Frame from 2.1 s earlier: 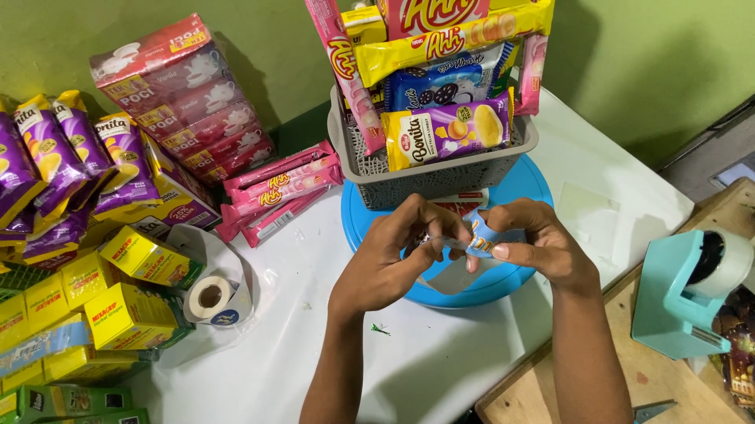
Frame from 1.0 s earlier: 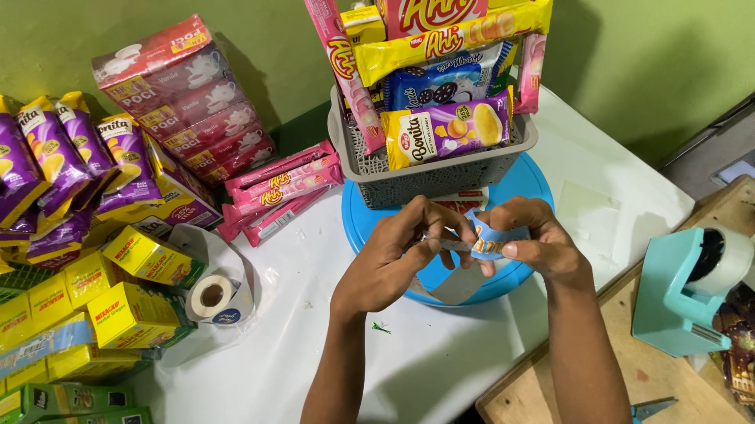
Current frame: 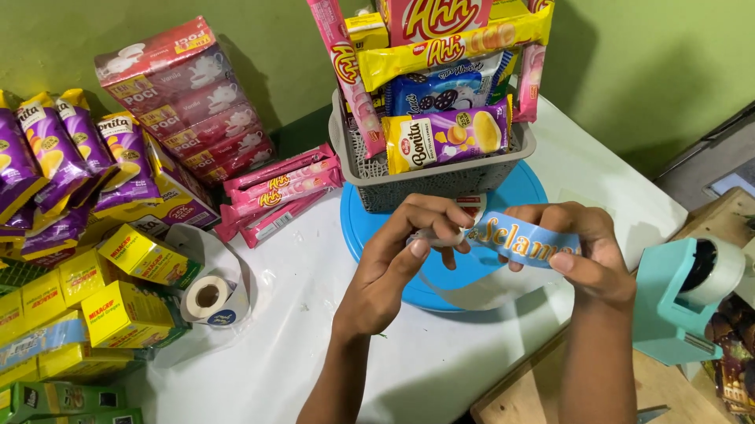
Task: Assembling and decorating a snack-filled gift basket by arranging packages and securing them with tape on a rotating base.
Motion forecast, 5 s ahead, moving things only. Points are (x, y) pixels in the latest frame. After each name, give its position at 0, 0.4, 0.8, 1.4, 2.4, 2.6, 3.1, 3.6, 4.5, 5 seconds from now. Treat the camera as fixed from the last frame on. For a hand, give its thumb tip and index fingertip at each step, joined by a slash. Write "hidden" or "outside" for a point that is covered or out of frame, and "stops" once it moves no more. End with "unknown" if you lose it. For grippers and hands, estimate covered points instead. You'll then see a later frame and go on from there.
gray basket filled with snacks: (432, 138) (432, 138) (432, 138) (432, 138) (432, 138) (432, 138) (438, 126) (450, 123) (443, 133) (450, 129)
blue printed ribbon with white back: (519, 240) (539, 223) (664, 229) (499, 307) (471, 201) (465, 198) (439, 221) (419, 233) (444, 219) (459, 216)
left hand: (424, 239)/(451, 243) (387, 237)/(397, 217) (323, 245)/(334, 219) (492, 290)/(520, 248) (376, 227)/(375, 220) (363, 222)/(366, 214) (383, 231)/(383, 219) (386, 237)/(388, 226) (383, 231)/(383, 218) (416, 229)/(415, 220)
right hand: (553, 260)/(542, 260) (601, 260)/(587, 254) (723, 203)/(696, 205) (536, 312)/(498, 293) (555, 183)/(562, 174) (560, 187)/(559, 184) (456, 191)/(452, 170) (413, 207)/(435, 177) (471, 208)/(507, 178) (500, 194)/(521, 178)

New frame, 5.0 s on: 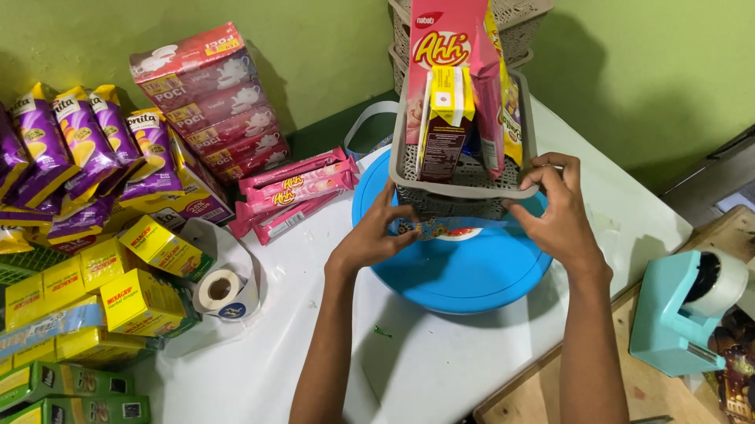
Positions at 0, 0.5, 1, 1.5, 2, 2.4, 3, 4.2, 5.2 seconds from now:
blue printed ribbon with white back: (466, 225) (461, 230) (477, 231) (471, 244) (474, 233) (476, 229) (459, 232) (454, 218) (451, 221)
left hand: (424, 236)/(422, 227) (398, 238)/(404, 226) (421, 238)/(426, 228) (419, 250)/(426, 243) (424, 241)/(427, 232) (417, 237)/(424, 227) (421, 235)/(421, 227) (408, 220)/(406, 209) (407, 223)/(405, 210)
right hand: (507, 205)/(528, 191) (516, 206)/(530, 186) (507, 207)/(528, 195) (526, 196)/(535, 182) (525, 195)/(536, 180) (520, 197)/(552, 177) (468, 233)/(478, 247) (482, 219)/(496, 248) (477, 223)/(492, 248)

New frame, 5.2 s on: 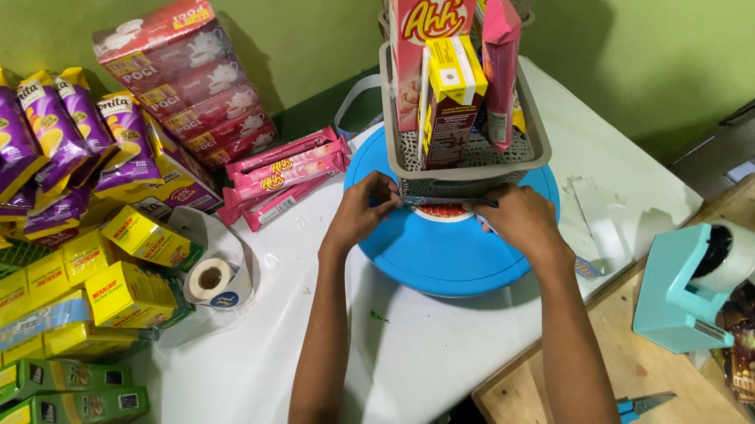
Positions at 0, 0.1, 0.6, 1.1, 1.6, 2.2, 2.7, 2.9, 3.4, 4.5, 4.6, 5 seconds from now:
left hand: (400, 205)/(397, 191) (400, 205)/(397, 191) (400, 203)/(398, 190) (400, 202)/(397, 190) (399, 199)/(398, 188) (401, 200)/(394, 177) (398, 197)/(392, 175) (398, 195)/(390, 174) (396, 193)/(386, 183) (393, 197)/(385, 193) (393, 199)/(385, 194) (398, 203)/(388, 203)
right hand: (472, 203)/(489, 229) (475, 202)/(494, 227) (463, 204)/(482, 225) (469, 198)/(494, 227) (476, 198)/(496, 229) (483, 197)/(495, 230) (483, 199)/(493, 230) (483, 198)/(493, 230) (481, 199)/(492, 232) (490, 201)/(493, 230) stops

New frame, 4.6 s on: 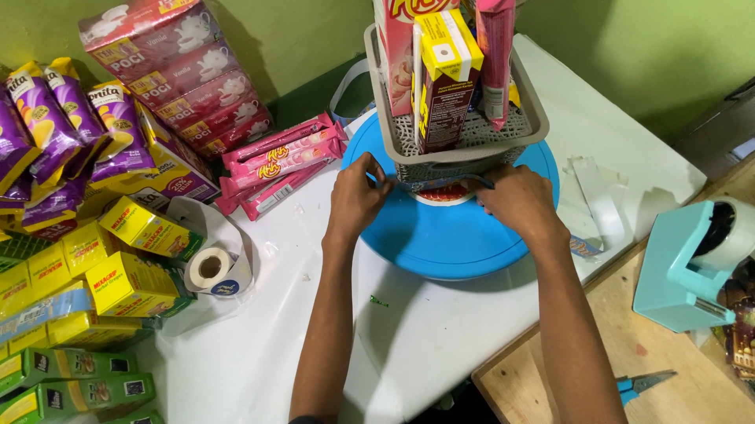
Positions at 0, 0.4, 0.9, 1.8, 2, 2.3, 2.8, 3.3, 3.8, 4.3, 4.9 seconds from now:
gray basket filled with snacks: (453, 102) (453, 102) (453, 102) (453, 102) (453, 102) (453, 102) (453, 102) (437, 102) (426, 99) stops
blue printed ribbon with white back: (445, 183) (445, 182) (444, 183) (444, 183) (444, 183) (444, 182) (449, 189) (424, 202) (425, 210) (419, 201) (415, 198)
left hand: (389, 185)/(382, 179) (395, 188)/(385, 188) (394, 184)/(382, 192) (395, 192)/(384, 198) (397, 194)/(388, 200) (399, 189)/(391, 190) (398, 191)/(394, 178) (391, 202)/(394, 193) (399, 210)/(401, 143) (405, 200)/(401, 149) (398, 193)/(403, 151)
right hand: (487, 183)/(491, 212) (489, 184)/(490, 214) (489, 186)/(491, 217) (483, 188)/(489, 214) (483, 190)/(489, 215) (481, 188)/(489, 214) (484, 202)/(508, 204) (437, 204)/(456, 211) (418, 204)/(419, 170) (419, 194)/(417, 169) (424, 196)/(415, 172)

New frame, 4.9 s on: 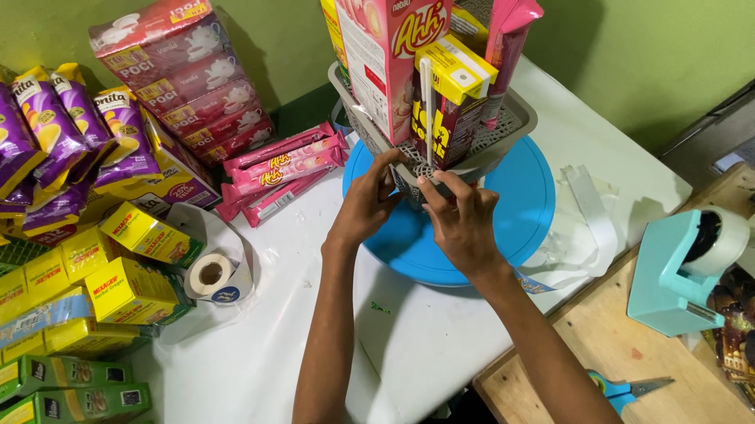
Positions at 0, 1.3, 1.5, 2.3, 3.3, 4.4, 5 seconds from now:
gray basket filled with snacks: (432, 110) (432, 112) (432, 112) (432, 111) (433, 112) (441, 120) (459, 115)
blue printed ribbon with white back: (418, 205) (415, 206) (415, 206) (422, 210) (428, 212) (472, 210) (476, 193)
left hand: (400, 200)/(406, 158) (400, 205)/(405, 158) (398, 201)/(405, 156) (418, 214)/(406, 153) (421, 207)/(403, 147) (415, 196)/(398, 149) (406, 187)/(395, 137)
right hand: (425, 202)/(418, 179) (423, 205)/(421, 180) (429, 201)/(419, 178) (430, 203)/(421, 178) (438, 190)/(417, 179) (510, 221)/(505, 211) (516, 203)/(519, 175)

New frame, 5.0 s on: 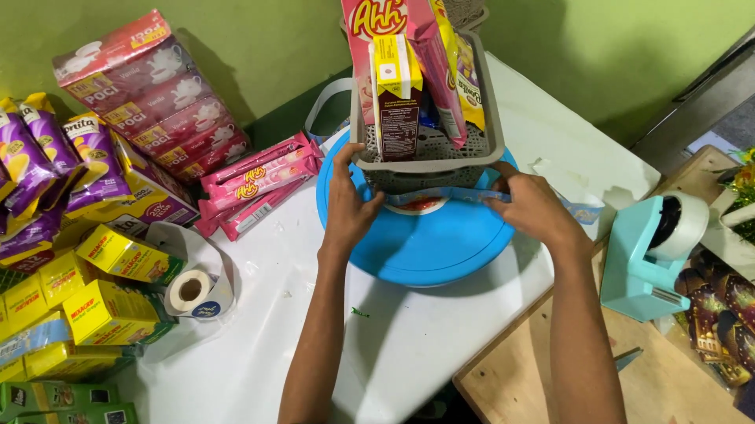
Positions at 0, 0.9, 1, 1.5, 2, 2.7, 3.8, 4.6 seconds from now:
gray basket filled with snacks: (425, 118) (456, 123) (462, 126) (482, 136) (481, 141) (409, 135) (415, 126) (416, 126)
blue printed ribbon with white back: (446, 193) (469, 223) (474, 227) (481, 222) (478, 213) (410, 199) (420, 192) (434, 198)
left hand: (378, 192)/(362, 144) (462, 216)/(484, 190) (463, 212)/(481, 188) (441, 211)/(434, 203) (425, 203)/(411, 193) (343, 175)/(325, 168) (357, 170)/(324, 153) (365, 179)/(361, 168)
right hand: (485, 200)/(488, 173) (455, 231)/(478, 212) (463, 237)/(490, 229) (511, 224)/(513, 218) (550, 211)/(564, 203) (471, 196)/(505, 201) (479, 192)/(495, 174) (512, 174)/(524, 113)

